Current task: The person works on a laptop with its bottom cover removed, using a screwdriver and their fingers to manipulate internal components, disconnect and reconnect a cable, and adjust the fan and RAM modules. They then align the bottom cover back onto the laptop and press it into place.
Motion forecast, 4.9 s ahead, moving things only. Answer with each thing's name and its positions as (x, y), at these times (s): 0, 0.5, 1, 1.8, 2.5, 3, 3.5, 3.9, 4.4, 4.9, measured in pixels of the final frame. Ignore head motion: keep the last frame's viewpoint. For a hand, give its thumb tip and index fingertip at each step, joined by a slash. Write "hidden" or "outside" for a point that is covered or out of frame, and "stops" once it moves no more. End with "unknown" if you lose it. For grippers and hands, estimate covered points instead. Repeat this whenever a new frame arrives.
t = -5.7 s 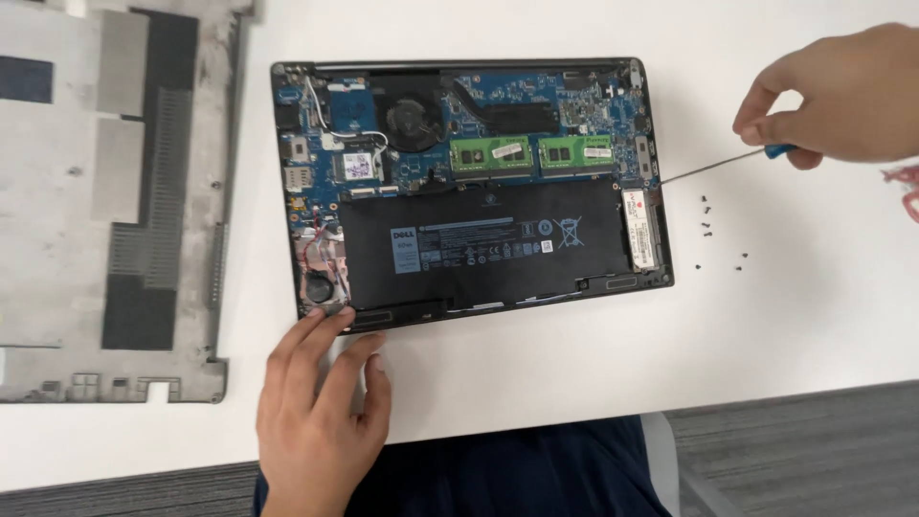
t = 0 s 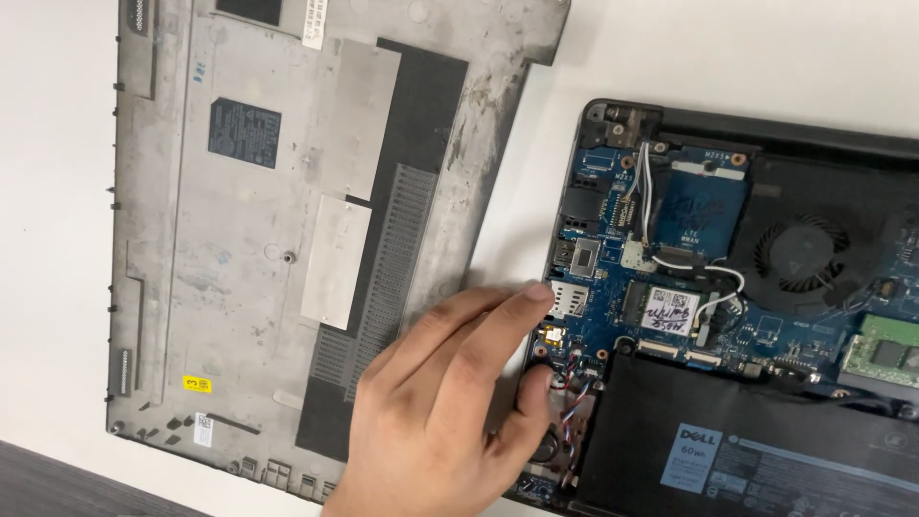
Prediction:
thin multicolored twisted cable: (572, 416) (572, 416) (572, 416) (572, 416) (568, 370) (533, 361) (571, 454) hidden hidden hidden
left hand: (537, 360)/(529, 287) (534, 368)/(525, 297) (529, 327)/(491, 240) (590, 347)/(579, 285) (474, 315)/(472, 285) (462, 299)/(467, 268) (488, 292)/(495, 261) (476, 285)/(480, 257) stops

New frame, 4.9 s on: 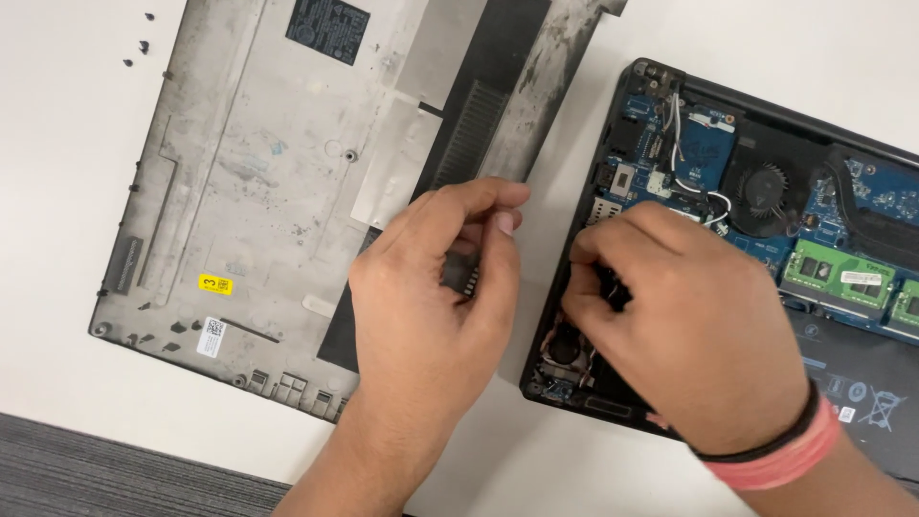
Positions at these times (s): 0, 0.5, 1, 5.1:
left hand: (501, 217)/(512, 192) (506, 217)/(519, 190) (507, 221)/(517, 194) (582, 300)/(577, 154)
right hand: (585, 283)/(591, 264) (580, 293)/(594, 268) (574, 301)/(582, 269) outside

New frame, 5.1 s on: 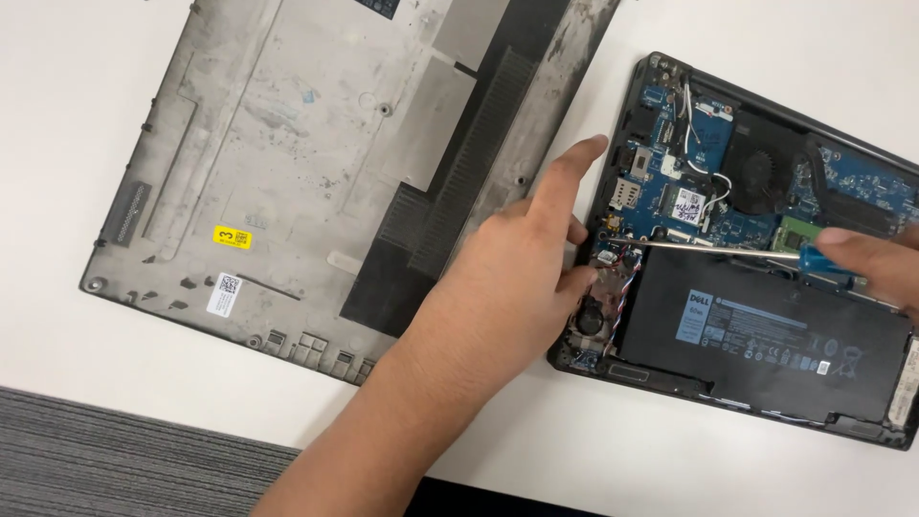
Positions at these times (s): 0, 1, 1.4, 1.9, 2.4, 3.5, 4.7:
blue-handled screwdriver: (768, 254) (742, 238) (714, 220) (709, 208) (692, 233) (706, 208) (729, 226)
left hand: (586, 276)/(586, 145) (585, 277)/(589, 146) (652, 257)/(674, 214) (678, 236)/(674, 213) (676, 250)/(671, 229) (691, 232)/(680, 210) (697, 231)/(696, 214)
right hand: (819, 252)/(810, 290) (789, 357)/(774, 256) (747, 197)/(754, 186) (785, 228)/(768, 185) (790, 271)/(738, 227) (842, 238)/(747, 194) (893, 253)/(890, 202)

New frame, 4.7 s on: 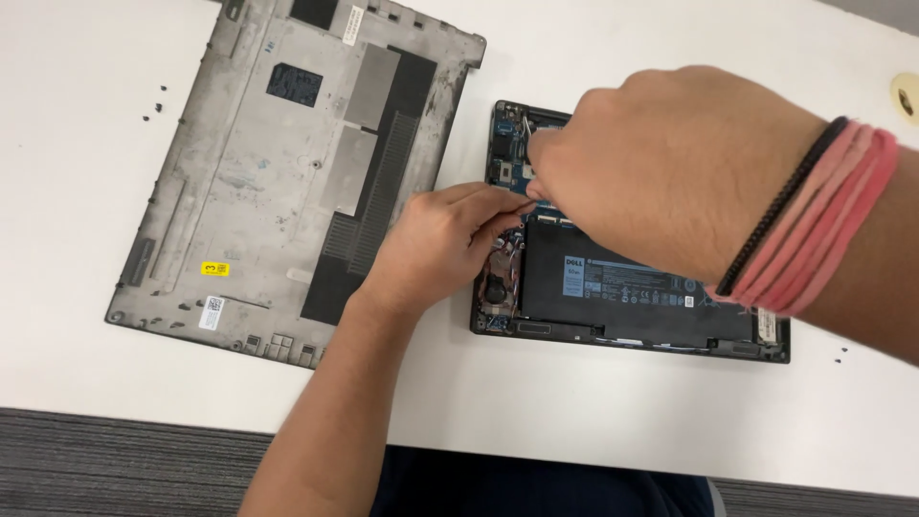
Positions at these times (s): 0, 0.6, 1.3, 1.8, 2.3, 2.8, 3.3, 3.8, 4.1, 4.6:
blue-handled screwdriver: (531, 205) (541, 211) (531, 195) (520, 202) (558, 191) (535, 199) (522, 204) (510, 209) (510, 210) (529, 208)
left hand: (519, 215)/(515, 205) (524, 217)/(517, 202) (511, 210)/(509, 201) (508, 215)/(510, 201) (434, 177)/(464, 168) (429, 180)/(454, 173) (463, 199)/(482, 191) (502, 213)/(491, 209) (503, 215)/(498, 208) (454, 188)/(466, 178)
right hand: (616, 195)/(607, 167) (570, 209)/(618, 219) (547, 168)/(599, 189) (587, 184)/(589, 173) (586, 164)/(642, 199) (626, 198)/(576, 201) (540, 211)/(543, 225) (605, 196)/(550, 186) (600, 197)/(569, 184) (557, 204)/(583, 208)

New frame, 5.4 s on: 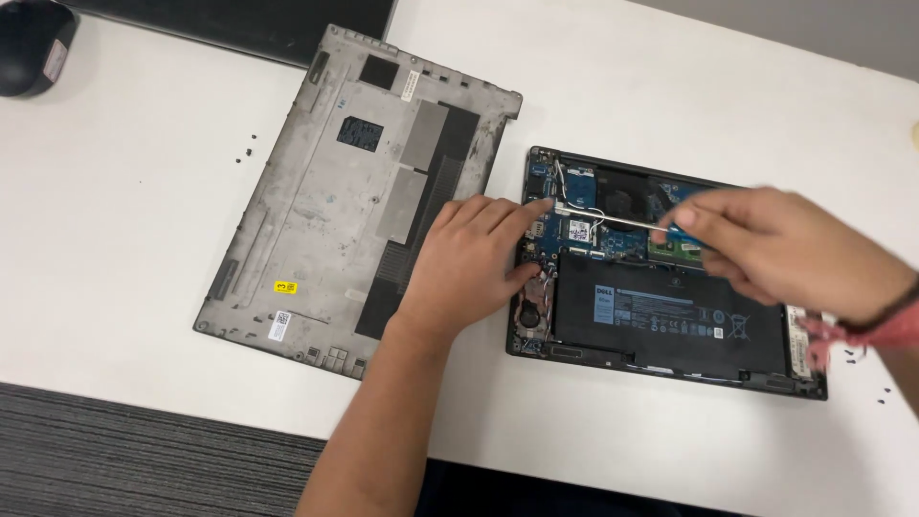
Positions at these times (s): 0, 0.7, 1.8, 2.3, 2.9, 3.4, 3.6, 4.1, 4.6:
blue-handled screwdriver: (655, 227) (735, 284) (721, 300) (693, 325) (564, 351) (559, 348) (558, 350) (557, 348) (564, 362)
left hand: (532, 270)/(542, 205) (531, 264)/(549, 218) (533, 257)/(548, 224) (523, 237)/(541, 212) (529, 274)/(557, 220) (529, 276)/(556, 220) stops
right hand: (676, 213)/(668, 245) (757, 304)/(739, 300) (749, 318)/(729, 309) (716, 350)/(713, 329) (588, 387)/(583, 361) (579, 387)/(575, 358) (574, 385)/(572, 356) (577, 385)/(571, 360) (589, 401)/(585, 378)

